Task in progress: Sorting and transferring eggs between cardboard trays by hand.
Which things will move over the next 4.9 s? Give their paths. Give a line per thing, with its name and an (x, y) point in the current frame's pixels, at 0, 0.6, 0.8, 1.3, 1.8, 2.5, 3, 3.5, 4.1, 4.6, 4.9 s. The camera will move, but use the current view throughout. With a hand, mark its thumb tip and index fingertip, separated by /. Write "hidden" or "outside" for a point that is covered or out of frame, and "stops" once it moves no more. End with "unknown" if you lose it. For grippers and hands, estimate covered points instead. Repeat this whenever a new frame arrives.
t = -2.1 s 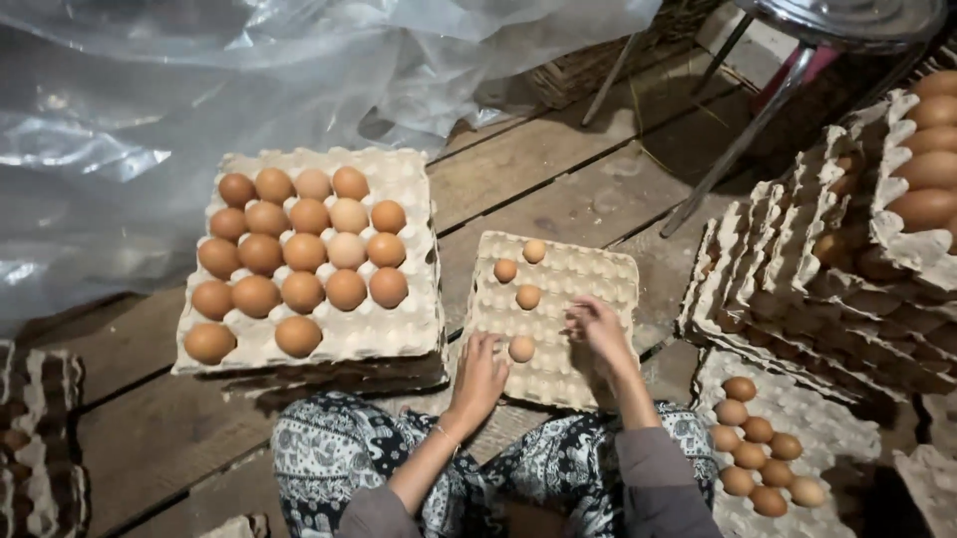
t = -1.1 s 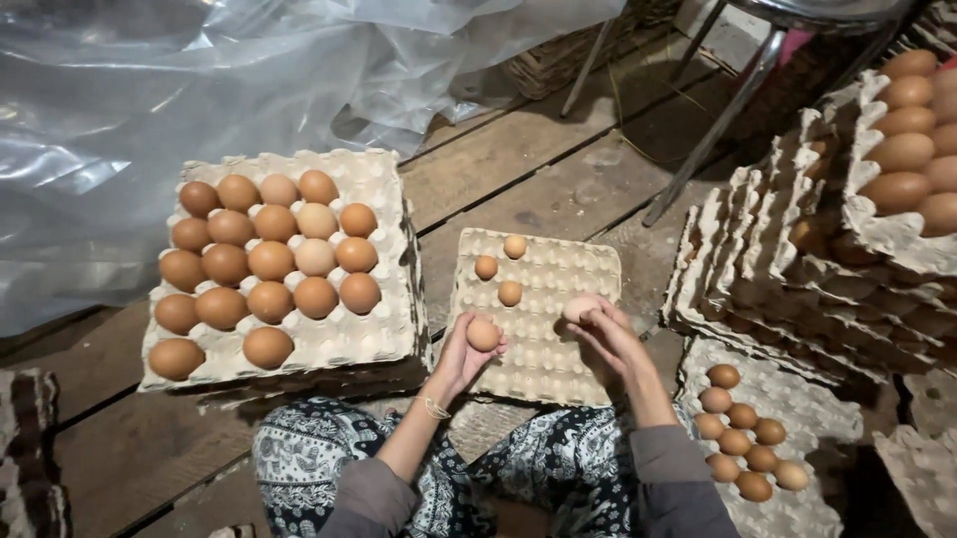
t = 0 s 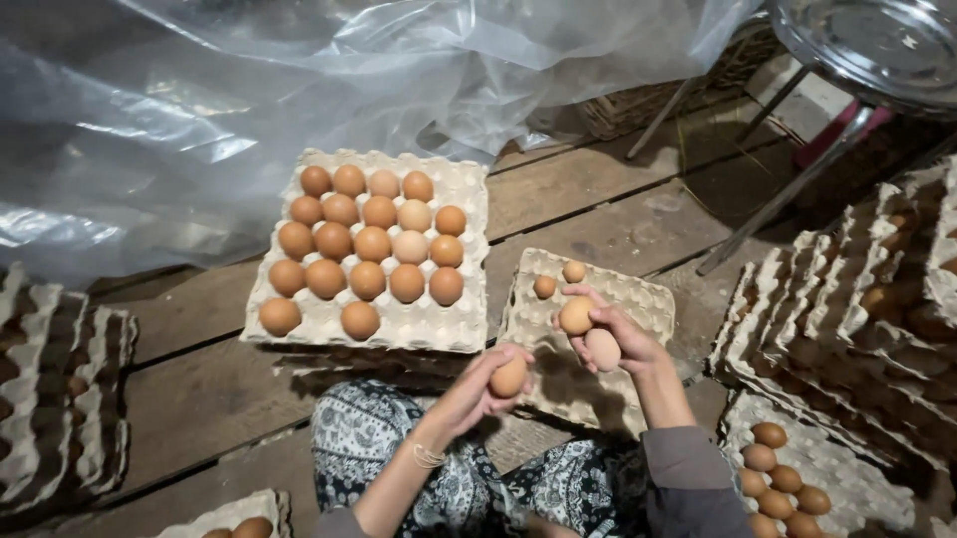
pale pink egg: (601, 348) (605, 325) (606, 319) (609, 307) (601, 328) (589, 360) (569, 341) (576, 366) (663, 396) outside outside
large light brown egg: (508, 375) (395, 374) (505, 387) (533, 338) (538, 335) (538, 335) (538, 335) (538, 335) (543, 342) (586, 336) (602, 340)
small tan egg: (576, 315) (519, 294) (577, 327) (584, 336) stops
elongated orange-brown egg: (544, 285) (544, 285) (544, 285) (544, 285) (554, 288) (603, 332) (623, 361) (599, 365) (610, 367) stops
left hand: (512, 350)/(530, 353) (423, 362)/(424, 332) (524, 394)/(520, 367) (542, 353)/(533, 332) (530, 353)/(528, 327) (605, 375)/(589, 347) (555, 326)/(573, 327) (569, 358)/(565, 346) (528, 357)/(521, 330) (550, 340)/(529, 323) (563, 338)/(543, 326)
right hand: (593, 306)/(565, 285) (511, 295)/(511, 284) (563, 337)/(577, 319) (597, 313)/(603, 302) (553, 298)/(554, 277) (595, 318)/(597, 319) (621, 338)/(616, 341) (596, 370)/(594, 343) (656, 396)/(656, 379) outside outside

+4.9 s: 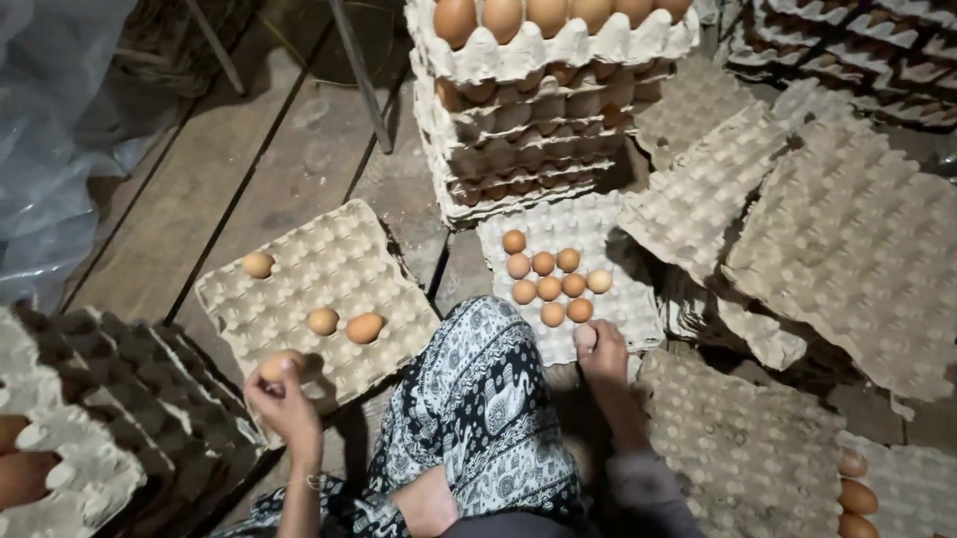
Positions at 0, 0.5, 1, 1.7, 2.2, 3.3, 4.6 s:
large light brown egg: (278, 368) (267, 419) (238, 446) (308, 390) (361, 369) (232, 501) (375, 330)
small tan egg: (321, 320) (321, 320) (322, 327) (421, 337) (542, 248) stops
small tan egg: (257, 265) (257, 265) (257, 265) (257, 265) (257, 265) (258, 268) (593, 301)
left hand: (289, 363)/(266, 366) (256, 406)/(285, 393) (223, 418)/(272, 371) (307, 356)/(336, 332) (349, 349)/(372, 334) (269, 472)/(279, 440) (356, 336)/(374, 312)
right hand: (581, 340)/(588, 326) (376, 334)/(361, 318) (324, 334)/(311, 313) (433, 326)/(406, 318) (525, 257)/(535, 235) (258, 284)/(249, 256) (583, 307)/(603, 290)

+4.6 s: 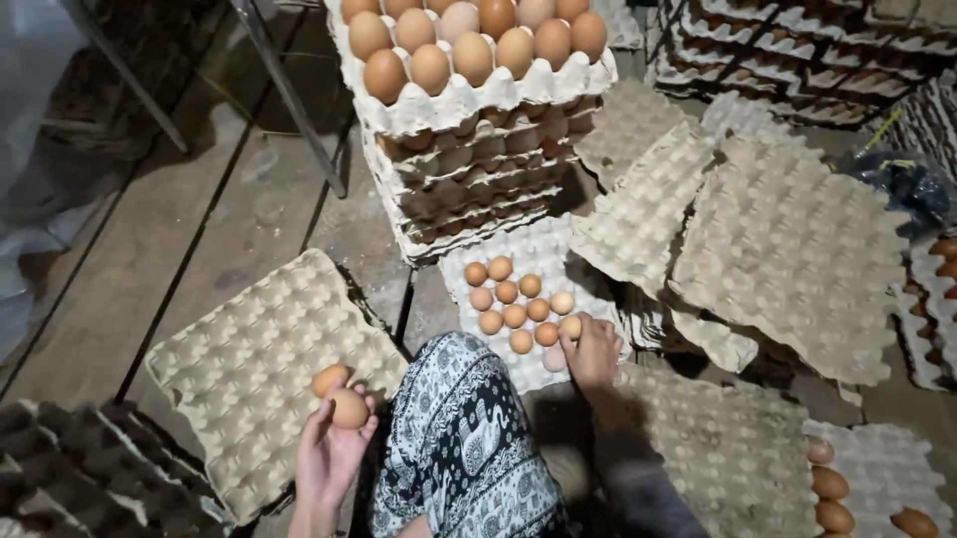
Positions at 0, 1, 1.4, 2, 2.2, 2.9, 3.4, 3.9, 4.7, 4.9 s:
large light brown egg: (347, 408) (416, 397) (452, 392) (461, 435) (438, 427) outside outside outside outside outside
elongated orange-brown egg: (330, 380) (330, 380) (345, 403) (335, 400) (318, 410) outside outside outside outside outside
small tan egg: (570, 327) (586, 342) stops
left hand: (330, 403)/(347, 373) (402, 377)/(383, 352) (330, 415)/(326, 390) (353, 408)/(337, 386) (306, 426)/(316, 403) outside outside outside outside outside
right hand: (561, 334)/(577, 315) (394, 430)/(392, 363) (442, 422)/(441, 357) (448, 402)/(444, 415) (427, 397)/(416, 398) outside outside outside outside outside

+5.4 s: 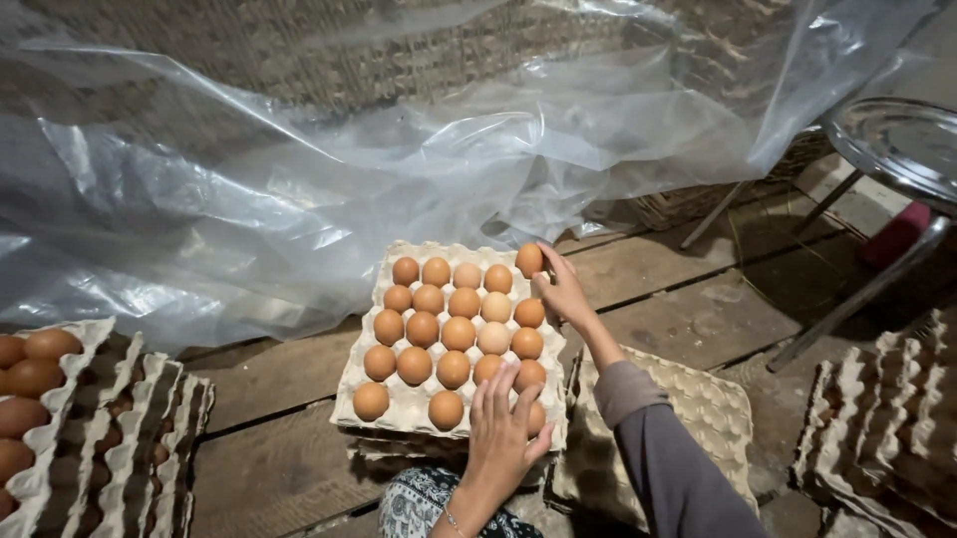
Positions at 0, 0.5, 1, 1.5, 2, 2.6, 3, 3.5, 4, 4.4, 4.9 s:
beige cardboard egg tray: (658, 438) (658, 438) (658, 438) (658, 438) (644, 422) (695, 411) (683, 305) (665, 287) stops
left hand: (551, 423)/(534, 384) (549, 426)/(535, 387) (549, 424)/(536, 387) (664, 481)/(670, 453) (594, 456)/(551, 421) (617, 403)/(587, 373) (602, 456)/(573, 420) (581, 473)/(570, 434) (584, 448)/(572, 413) (573, 456)/(572, 413) (578, 462)/(572, 421)
right hand: (538, 278)/(539, 245) (530, 276)/(526, 247) (557, 281)/(556, 244) (716, 420)/(715, 405) (708, 487)/(720, 476) (774, 478)/(754, 468) (727, 366)/(716, 353) (749, 421)/(743, 409) (714, 474)/(714, 462) (706, 466)/(708, 434) (659, 456)/(659, 433)

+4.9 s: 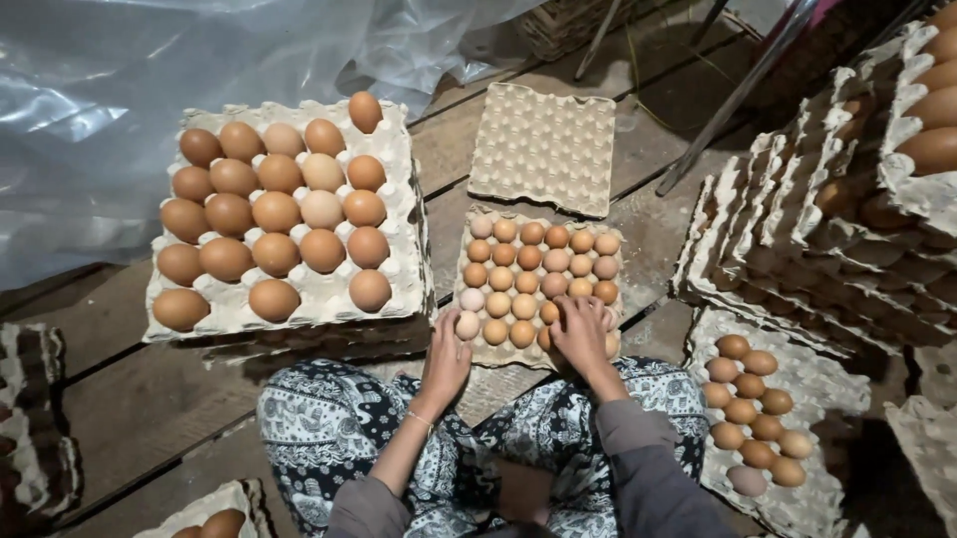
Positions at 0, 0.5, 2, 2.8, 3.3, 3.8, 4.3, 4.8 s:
left hand: (469, 346)/(460, 308) (463, 353)/(455, 317) (477, 336)/(468, 315) (471, 288)/(457, 273) (473, 319)/(465, 294) (482, 313)/(464, 291) (475, 311)/(455, 288) (480, 323)/(467, 293)
right hand: (556, 323)/(555, 301) (530, 313)/(525, 298) (529, 348)/(521, 319) (584, 332)/(574, 314) (551, 351)/(548, 321) (552, 352)/(565, 324) (565, 331)/(567, 311) (549, 327)/(559, 305)

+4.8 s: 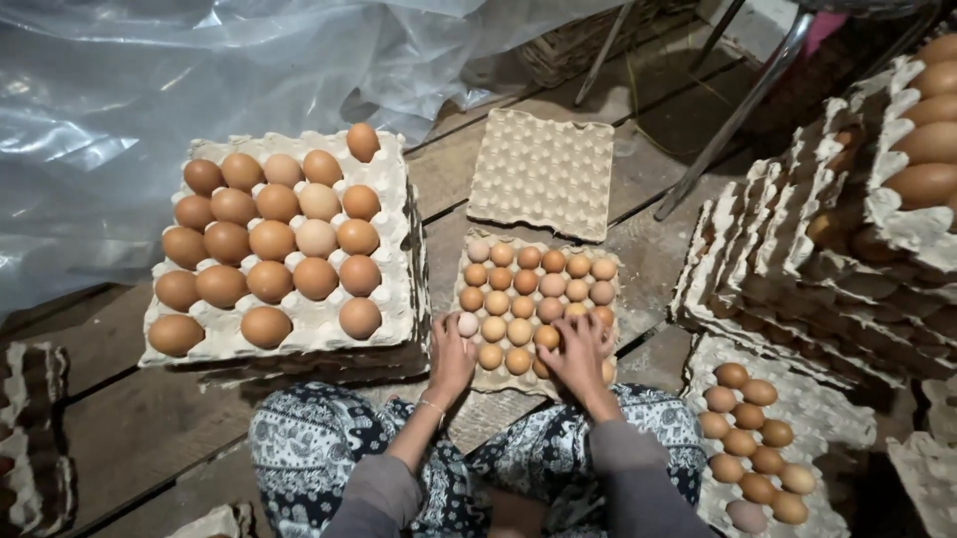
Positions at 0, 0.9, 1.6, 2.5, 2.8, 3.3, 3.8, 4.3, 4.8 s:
golden brown egg: (547, 336) (577, 356) (647, 359) (631, 360) (633, 352) (636, 359) (628, 350) (610, 346) (575, 340)
cream egg: (573, 336) (573, 336) (573, 336) (573, 336) (573, 336) (573, 336) (570, 337) (546, 324) (520, 319)
left hand: (473, 344)/(460, 313) (480, 345)/(469, 312) (520, 340)/(520, 319) (539, 308)/(538, 294) (543, 314)/(543, 301) (571, 343)/(573, 332) (579, 350)/(572, 323) (544, 301)/(553, 310) (542, 317)/(533, 314)
right hand: (542, 349)/(553, 326) (575, 362)/(576, 332) (656, 350)/(650, 337) (631, 339)/(627, 334) (637, 337)/(635, 331) (641, 339)/(642, 341) (620, 349)/(634, 329) (595, 356)/(616, 328) (569, 347)/(575, 325)

